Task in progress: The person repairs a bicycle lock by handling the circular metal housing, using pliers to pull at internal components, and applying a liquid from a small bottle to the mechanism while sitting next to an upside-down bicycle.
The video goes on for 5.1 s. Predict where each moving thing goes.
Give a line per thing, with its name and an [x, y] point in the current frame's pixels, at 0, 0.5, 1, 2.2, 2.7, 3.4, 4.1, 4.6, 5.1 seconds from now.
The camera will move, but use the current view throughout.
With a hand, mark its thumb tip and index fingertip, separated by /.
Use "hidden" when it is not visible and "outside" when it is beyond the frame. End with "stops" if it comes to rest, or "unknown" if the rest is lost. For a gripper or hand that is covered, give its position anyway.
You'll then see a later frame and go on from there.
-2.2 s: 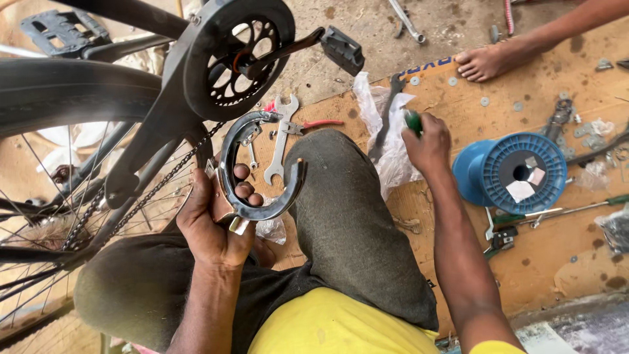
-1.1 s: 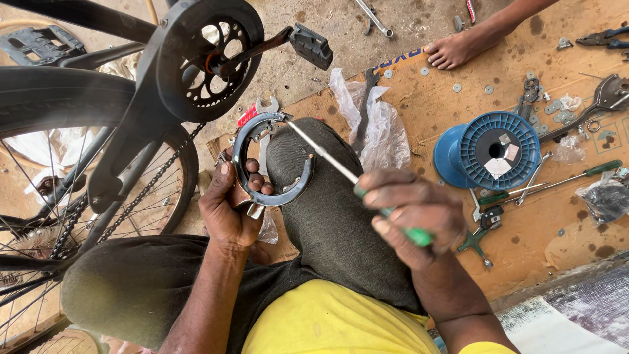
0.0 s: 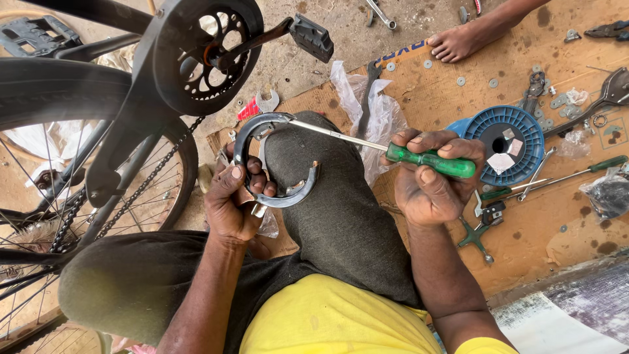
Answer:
circular black bicycle lock with key: [269, 165] [266, 168] [268, 171] [201, 156] [217, 153] [220, 157] [227, 152] [224, 162] [219, 177]
green-handled screwdriver: [385, 148] [384, 144] [384, 136] [295, 61] stops
left hand: [236, 167]/[240, 146] [236, 168]/[238, 143] [236, 169]/[239, 147] [200, 191]/[182, 157] [185, 178]/[176, 150] [152, 162]/[178, 144] [153, 153]/[187, 136] [166, 149]/[195, 141] [190, 169]/[197, 160]
right hand: [429, 168]/[448, 147] [431, 163]/[447, 139] [446, 143]/[445, 127] [255, 211]/[252, 126] [269, 183]/[249, 162] [276, 186]/[251, 153] [278, 167]/[259, 148] [328, 138]/[330, 113] [404, 222]/[406, 213]

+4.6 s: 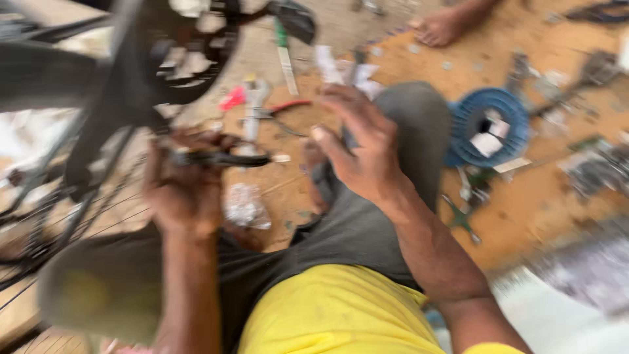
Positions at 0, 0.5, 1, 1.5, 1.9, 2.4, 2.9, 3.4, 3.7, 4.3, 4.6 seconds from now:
circular black bicycle lock with key: [211, 157] [204, 173] [135, 179] [124, 200] [145, 173] [229, 118] [269, 105] [269, 102] stops
small cream oil bottle with red nozzle: hidden hidden [164, 166] [169, 141] [175, 114] [185, 66] [156, 167] [128, 167] [126, 167] [121, 174] [112, 176]
left hand: [146, 145]/[179, 136] [171, 165]/[179, 155] [98, 205]/[97, 171] [55, 232]/[83, 193] [103, 213]/[108, 185] [207, 143]/[217, 134] [247, 122]/[259, 115] stops
right hand: [323, 130]/[325, 104] [392, 212]/[394, 203] [410, 127]/[401, 88] [201, 182]/[186, 172] [204, 170]/[199, 158] [298, 55]/[292, 19] [294, 136]/[309, 88] [274, 132]/[281, 83] [272, 133]/[275, 86] [270, 137]/[273, 93] [267, 140]/[269, 96]

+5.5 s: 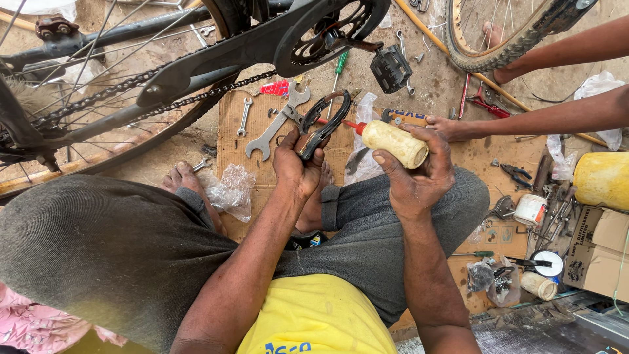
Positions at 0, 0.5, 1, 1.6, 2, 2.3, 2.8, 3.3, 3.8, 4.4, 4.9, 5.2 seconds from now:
circular black bicycle lock with key: [323, 123] [326, 125] [328, 126] [313, 121] [320, 124] [324, 127] [325, 128] [329, 122] [338, 116] [340, 115] [322, 120] [310, 120]
small cream oil bottle with red nozzle: [392, 143] [403, 136] [409, 133] [447, 129] [397, 133] [398, 131] [397, 127] [401, 126] [399, 127] [395, 129] [414, 126] [422, 126]
left hand: [292, 132]/[308, 132] [294, 132]/[311, 133] [296, 132]/[313, 131] [271, 112]/[293, 114] [281, 109]/[301, 106] [287, 111]/[307, 110] [283, 106]/[306, 106] [302, 117]/[312, 119] [328, 139]/[326, 129] [328, 140]/[325, 129] [304, 117]/[312, 128] [261, 105]/[280, 118]
right hand: [378, 154]/[413, 131] [387, 147]/[426, 126] [396, 143]/[434, 124] [458, 136]/[475, 126] [396, 136]/[419, 121] [392, 135]/[418, 119] [390, 131]/[417, 116] [395, 131]/[421, 116] [390, 131]/[414, 117] [385, 136]/[409, 120] [404, 131]/[430, 118] [430, 130]/[439, 123]

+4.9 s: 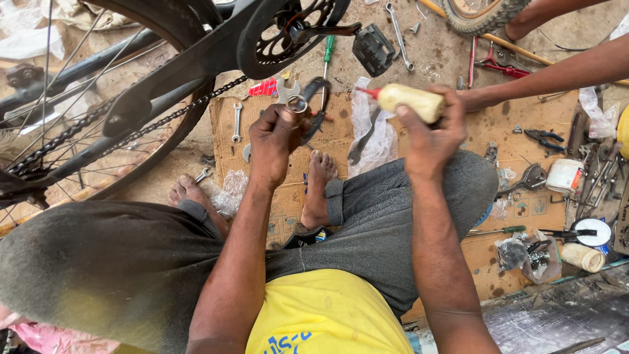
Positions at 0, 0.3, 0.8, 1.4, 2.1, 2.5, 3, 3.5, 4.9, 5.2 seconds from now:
circular black bicycle lock with key: [309, 111] [300, 112] [318, 125] [307, 122] [329, 132] [309, 124] [323, 129] [327, 143] [285, 109] [293, 100]
small cream oil bottle with red nozzle: [408, 101] [420, 99] [386, 82] [383, 99] [336, 123] [426, 100] [396, 115] [390, 122] [381, 223] hidden
left hand: [288, 111]/[300, 121] [247, 106]/[268, 115] [260, 104]/[283, 121] [247, 105]/[271, 118] [263, 105]/[294, 112] [269, 114]/[290, 109] [284, 126]/[310, 128] [291, 127]/[311, 125] [258, 107]/[264, 92] [273, 119]/[259, 84]
right hand: [398, 108]/[425, 89] [429, 102]/[439, 91] [405, 85]/[385, 80] [398, 100]/[376, 91] [352, 106]/[342, 101] [421, 119]/[447, 97] [387, 125]/[413, 104] [379, 132]/[403, 108] [374, 220]/[379, 220] [437, 196]/[449, 195]

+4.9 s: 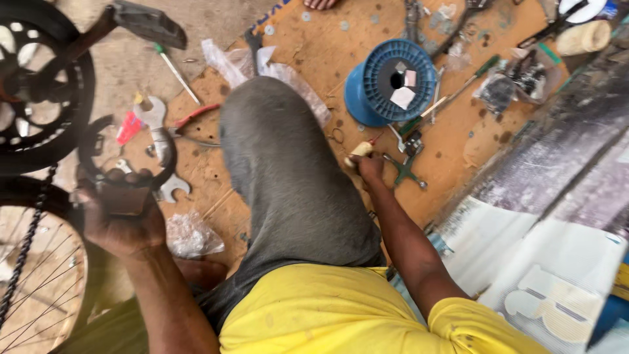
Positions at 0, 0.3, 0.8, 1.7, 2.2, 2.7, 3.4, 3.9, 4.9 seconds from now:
circular black bicycle lock with key: [126, 165] [105, 165] [72, 193] [118, 190] [121, 186] [135, 185] [113, 180] [119, 188] [136, 187]
left hand: [86, 194]/[91, 169] [87, 208]/[65, 176] [77, 234]/[56, 198] [39, 232]/[74, 198] [34, 228]/[81, 196] [55, 209]/[101, 189] [3, 253]/[58, 198] [30, 230]/[95, 191] [69, 211]/[115, 181]
right hand: [350, 155]/[358, 150] [371, 102]/[382, 93] [166, 229]/[107, 147] [194, 185]/[160, 178] [195, 192]/[165, 175] [200, 182]/[175, 180] [191, 171]/[180, 148] [197, 161]/[180, 134] [142, 167]/[155, 155]

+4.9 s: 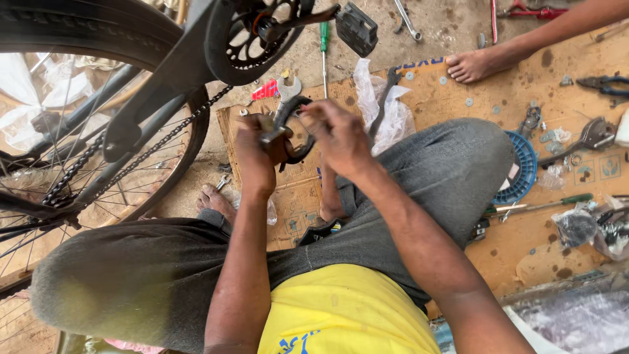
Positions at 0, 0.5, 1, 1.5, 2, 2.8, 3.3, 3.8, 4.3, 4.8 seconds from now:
circular black bicycle lock with key: [285, 133] [283, 117] [294, 121] [280, 119] [280, 116] [267, 117] [282, 118] [292, 126] [272, 122] [266, 119]
left hand: [241, 121]/[269, 119] [257, 121]/[264, 116] [263, 125]/[267, 117] [241, 119]/[262, 117] [240, 121]/[255, 114] [224, 118]/[256, 122] [275, 134]/[271, 116] [254, 142]/[268, 123] [210, 120]/[244, 119] [209, 124]/[244, 125]
right hand: [303, 121]/[308, 119] [283, 171]/[293, 121] [326, 148]/[305, 125] [337, 136]/[332, 101] [334, 152]/[318, 129] [330, 136]/[338, 116] [290, 169]/[297, 129] [329, 140]/[322, 92] [329, 147]/[332, 119] [315, 186]/[291, 163]

